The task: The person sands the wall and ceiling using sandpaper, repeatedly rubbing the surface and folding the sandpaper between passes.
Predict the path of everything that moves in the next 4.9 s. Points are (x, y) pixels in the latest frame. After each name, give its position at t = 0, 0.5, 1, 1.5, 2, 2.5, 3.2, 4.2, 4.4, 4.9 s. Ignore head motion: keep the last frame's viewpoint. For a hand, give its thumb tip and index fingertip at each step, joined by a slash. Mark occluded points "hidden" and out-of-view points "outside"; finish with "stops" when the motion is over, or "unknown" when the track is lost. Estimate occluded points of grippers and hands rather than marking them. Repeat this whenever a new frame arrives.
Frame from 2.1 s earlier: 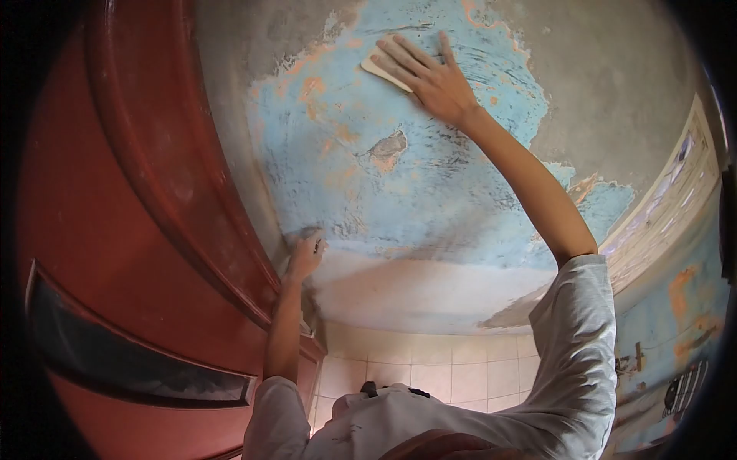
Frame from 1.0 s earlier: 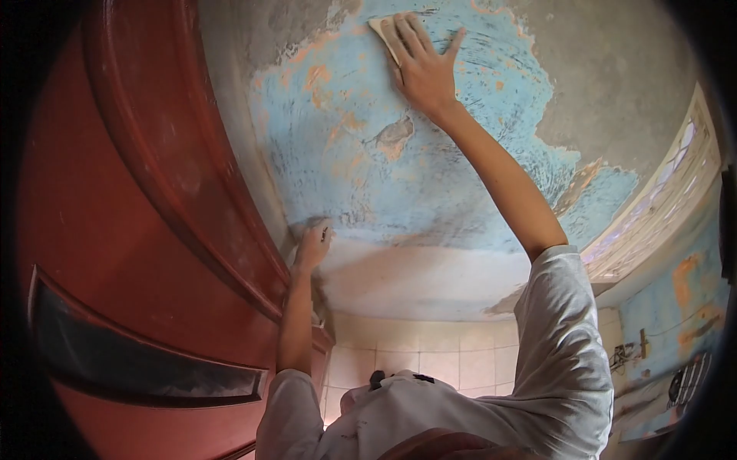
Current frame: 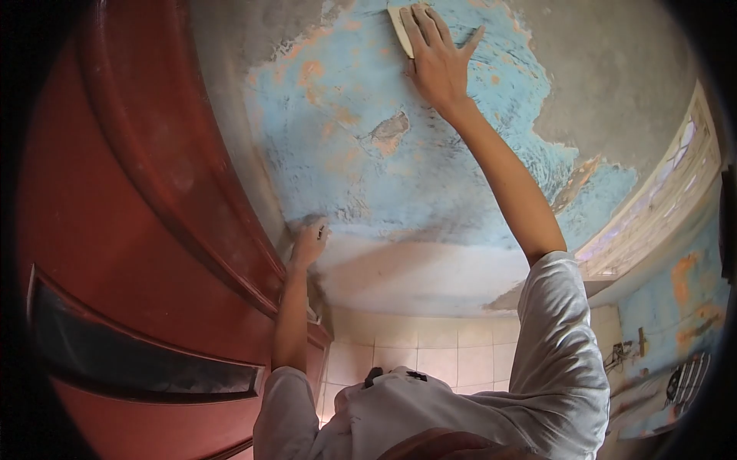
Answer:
folded sandpaper sheet: (405, 29) (387, 25) (390, 26) (413, 19) (387, 25) (396, 22) (393, 20) (379, 24) (410, 17) (383, 32)
right hand: (415, 46)/(400, 15) (400, 43)/(391, 18) (403, 45)/(395, 16) (415, 41)/(409, 11) (400, 47)/(389, 14) (416, 48)/(401, 13) (402, 45)/(399, 15) (395, 47)/(388, 19) (403, 41)/(402, 14) (403, 50)/(389, 15)

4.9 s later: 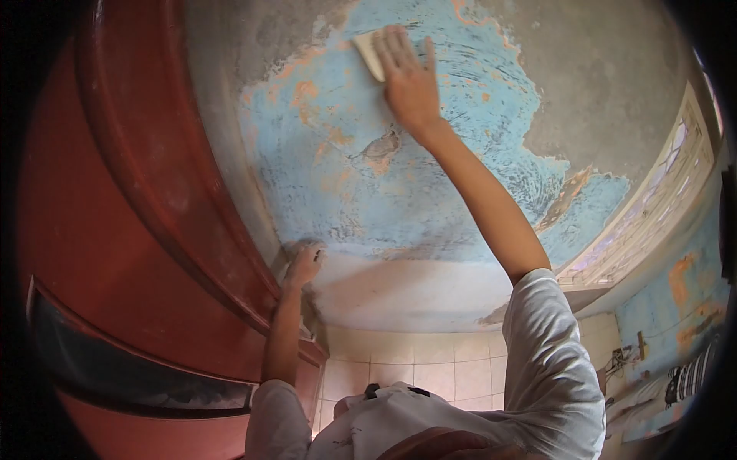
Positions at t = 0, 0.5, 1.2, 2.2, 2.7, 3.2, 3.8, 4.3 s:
folded sandpaper sheet: (373, 52) (371, 48) (355, 41) (330, 51) (337, 176) (373, 266) (373, 321) (388, 331)
left hand: (322, 252)/(324, 247) (321, 252)/(325, 246) (320, 250)/(323, 245) (306, 233)/(306, 216) (318, 193)/(297, 169) (354, 266)/(352, 266) (362, 322)/(357, 317) (380, 328)/(375, 321)
right hand: (394, 70)/(379, 35) (397, 65)/(383, 28) (363, 74)/(337, 41) (354, 68)/(324, 45) (343, 169)/(336, 160) (390, 263)/(385, 259) (384, 311)/(376, 308) (392, 305)/(399, 317)

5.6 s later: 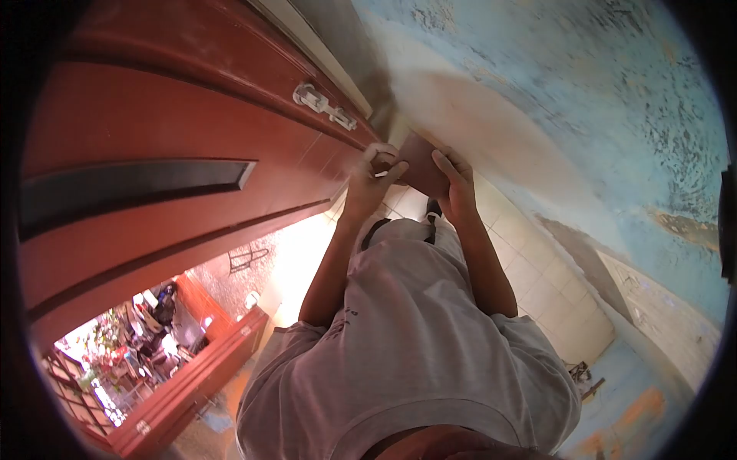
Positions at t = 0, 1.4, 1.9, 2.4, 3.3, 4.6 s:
left hand: (404, 165)/(397, 154) (270, 11)/outside (278, 17)/(279, 2) (273, 18)/(272, 3) (274, 19)/outside (365, 31)/(372, 18)

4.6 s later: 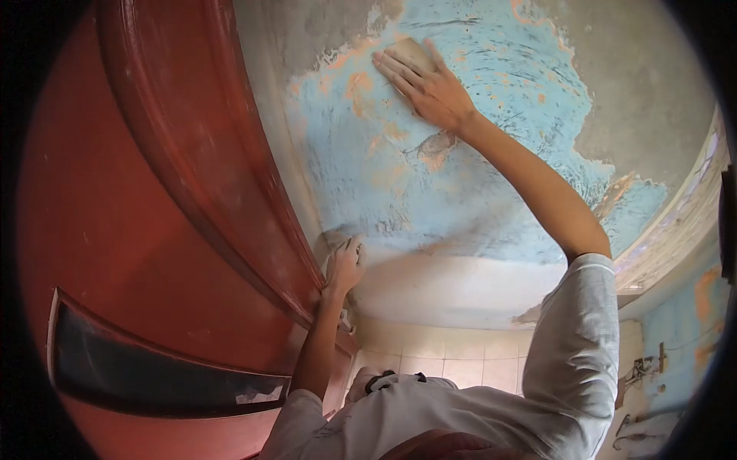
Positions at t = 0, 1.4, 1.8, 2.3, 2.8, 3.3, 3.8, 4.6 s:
folded sandpaper sheet: (404, 58) (409, 48) (436, 33) (402, 48) (395, 57) (396, 57) (417, 46) (420, 43)
left hand: (361, 248)/(361, 237) (365, 249)/(364, 244) (369, 247)/(370, 246) stops
right hand: (423, 72)/(386, 43) (413, 74)/(379, 43) (418, 67)/(393, 27) (420, 64)/(389, 27) (406, 79)/(370, 44) (404, 75)/(376, 35) (410, 73)/(380, 43) (411, 72)/(384, 39)

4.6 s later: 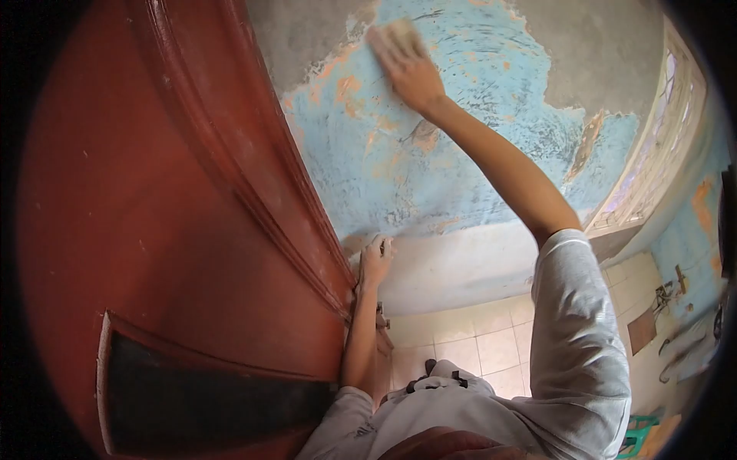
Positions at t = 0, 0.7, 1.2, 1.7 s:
folded sandpaper sheet: (396, 40) (387, 22) (383, 37) (380, 40)
right hand: (393, 68)/(365, 42) (406, 39)/(374, 18) (394, 58)/(362, 44) (389, 58)/(365, 41)

